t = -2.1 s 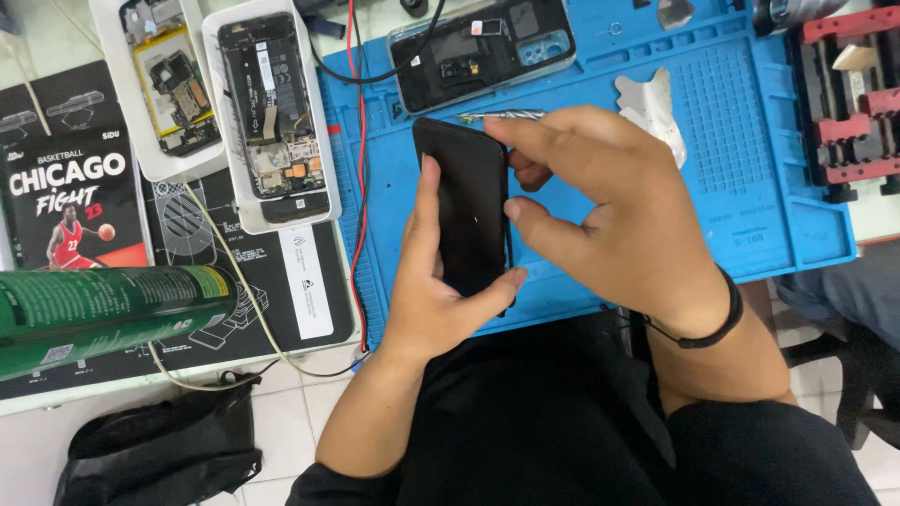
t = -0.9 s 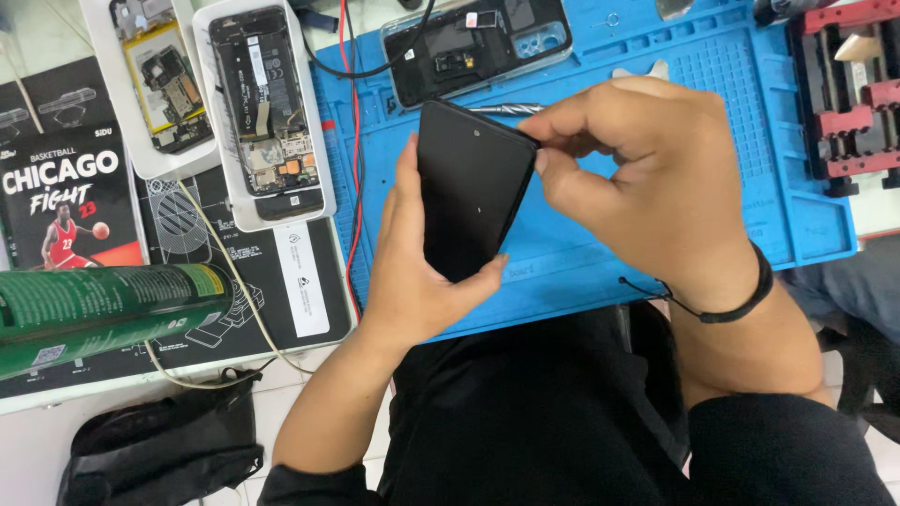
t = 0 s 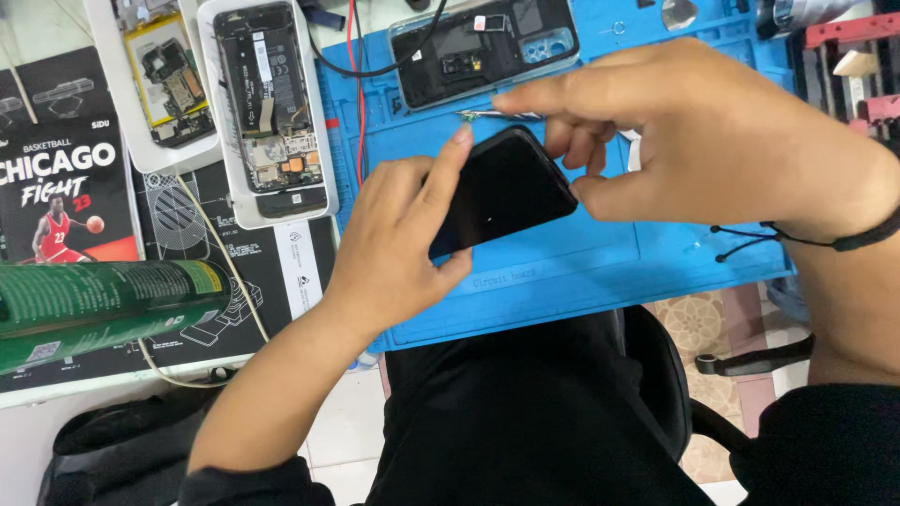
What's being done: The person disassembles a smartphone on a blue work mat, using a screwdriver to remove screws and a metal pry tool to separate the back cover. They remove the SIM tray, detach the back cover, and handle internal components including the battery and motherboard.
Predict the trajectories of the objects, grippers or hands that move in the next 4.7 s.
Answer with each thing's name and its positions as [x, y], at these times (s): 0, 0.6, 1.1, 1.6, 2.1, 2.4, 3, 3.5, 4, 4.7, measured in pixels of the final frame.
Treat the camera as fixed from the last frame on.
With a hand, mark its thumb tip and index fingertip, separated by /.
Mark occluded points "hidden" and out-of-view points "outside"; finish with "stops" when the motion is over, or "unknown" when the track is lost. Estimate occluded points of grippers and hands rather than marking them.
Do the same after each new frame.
black smartphone body: [492, 191] [489, 208] [495, 229] [494, 235] [486, 238] [477, 194] [582, 184] [561, 185] [542, 191] [537, 190]
black plastic phone midframe: hidden hidden hidden hidden hidden hidden [573, 176] [555, 183] [539, 189] [532, 188]
left hand: [467, 253]/[465, 134] [441, 224]/[444, 134] [436, 218]/[475, 162] [437, 212]/[484, 174] [432, 214]/[480, 174] [451, 243]/[430, 144] [537, 277]/[512, 187] [514, 302]/[507, 205] [515, 279]/[496, 197] [517, 268]/[516, 225]
right hand: [592, 187]/[514, 114] [586, 201]/[559, 176] [584, 241]/[549, 215] [589, 242]/[568, 234] [573, 241]/[560, 233] [601, 178]/[608, 126] [526, 239]/[568, 148] [537, 245]/[555, 142] [535, 244]/[554, 141] [522, 259]/[541, 148]

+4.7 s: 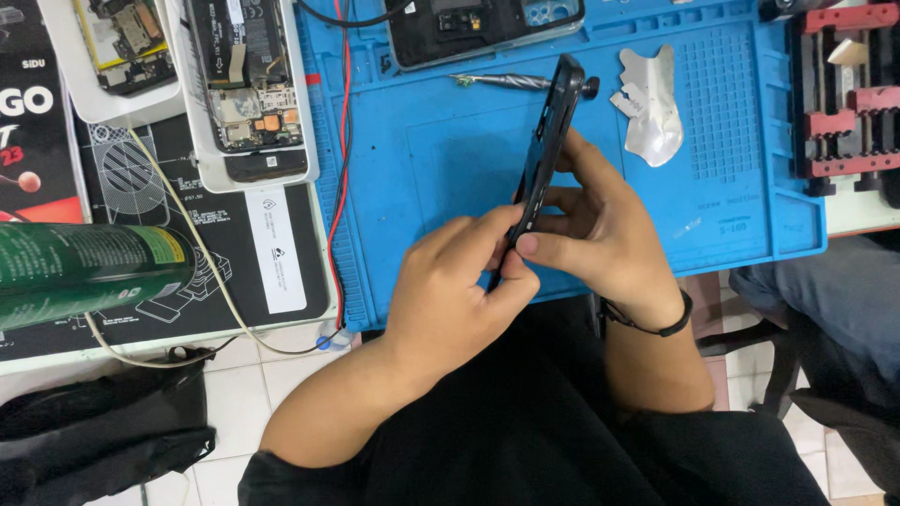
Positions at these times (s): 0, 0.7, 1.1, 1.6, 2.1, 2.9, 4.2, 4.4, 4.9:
black smartphone body: [543, 169] [541, 167] [532, 178] [533, 165] [533, 185] [539, 189] [581, 163] [587, 158] [524, 202]
black plastic phone midframe: [537, 166] [534, 165] [524, 175] [507, 163] [514, 184] [520, 185] [448, 189] [441, 191] [396, 195]
left hand: [518, 254]/[521, 207] [517, 260]/[520, 213] [505, 236]/[506, 173] [499, 233]/[496, 152] [512, 237]/[486, 157] [525, 247]/[452, 131] [472, 226]/[380, 114] [470, 231]/[374, 112] [431, 270]/[373, 130]
right hand: [522, 243]/[545, 122] [523, 250]/[538, 132] [510, 250]/[545, 126] [495, 249]/[542, 126] [517, 253]/[533, 136] [530, 261]/[521, 170] [597, 191]/[547, 147] [590, 196]/[550, 141] [537, 226]/[525, 196]

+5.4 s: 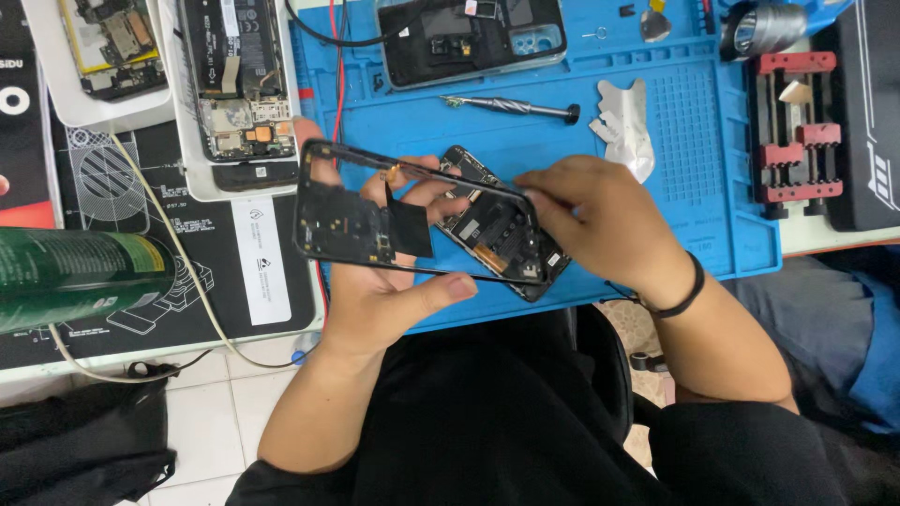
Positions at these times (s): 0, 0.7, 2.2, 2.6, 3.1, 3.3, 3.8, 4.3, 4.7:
black plastic phone midframe: [419, 218] [551, 47] [473, 61] stops
left hand: [469, 283]/[325, 140] [480, 301]/[354, 177] [492, 300]/[381, 186] [508, 293]/[451, 210] stops
right hand: [529, 203]/[519, 179] [651, 29]/[637, 15] [522, 263]/[502, 172] [490, 198]/[477, 188] [480, 201]/[472, 195] [485, 203]/[477, 193] [481, 206]/[474, 193] [480, 197]/[473, 193] [488, 203]/[481, 195]

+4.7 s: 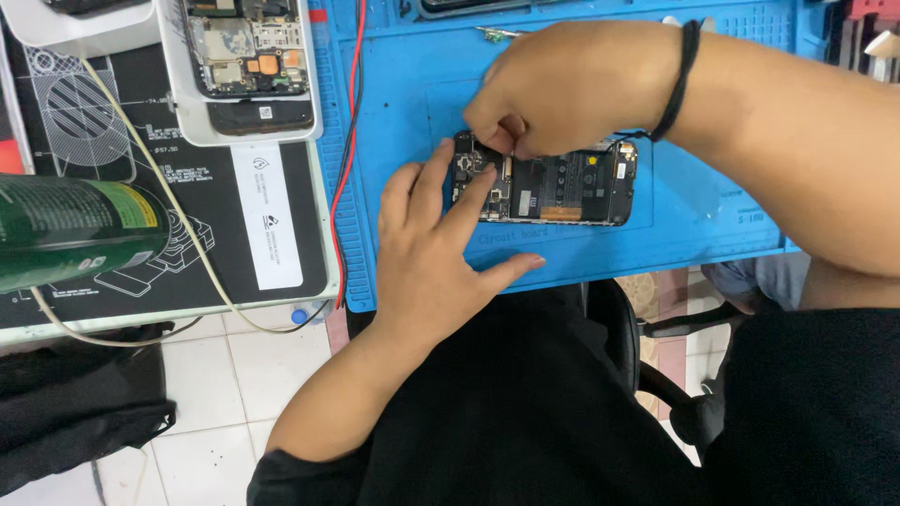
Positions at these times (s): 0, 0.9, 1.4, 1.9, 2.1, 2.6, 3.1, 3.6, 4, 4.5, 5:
black smartphone body: [543, 183] [536, 175] [545, 178] [553, 162] [603, 212] [623, 238] [631, 238] [621, 240] [613, 236] [606, 212] [540, 164]
left hand: [537, 260]/[487, 173] [535, 258]/[483, 172] [524, 237]/[443, 141] [521, 209]/[530, 153] [546, 257]/[564, 190] [557, 290]/[583, 217] [565, 284]/[585, 221] [558, 285]/[582, 212] [555, 281]/[575, 215] [557, 249]/[572, 193] [530, 205]/[512, 120]
right hand: [525, 161]/[517, 150] [519, 138]/[507, 96] [559, 231]/[560, 127] [597, 228]/[619, 151] [663, 210]/[655, 178] [691, 237]/[686, 217] [692, 236]/[686, 220] [684, 240]/[716, 221] [676, 232]/[712, 224] [680, 205]/[697, 172] [548, 221]/[551, 172]

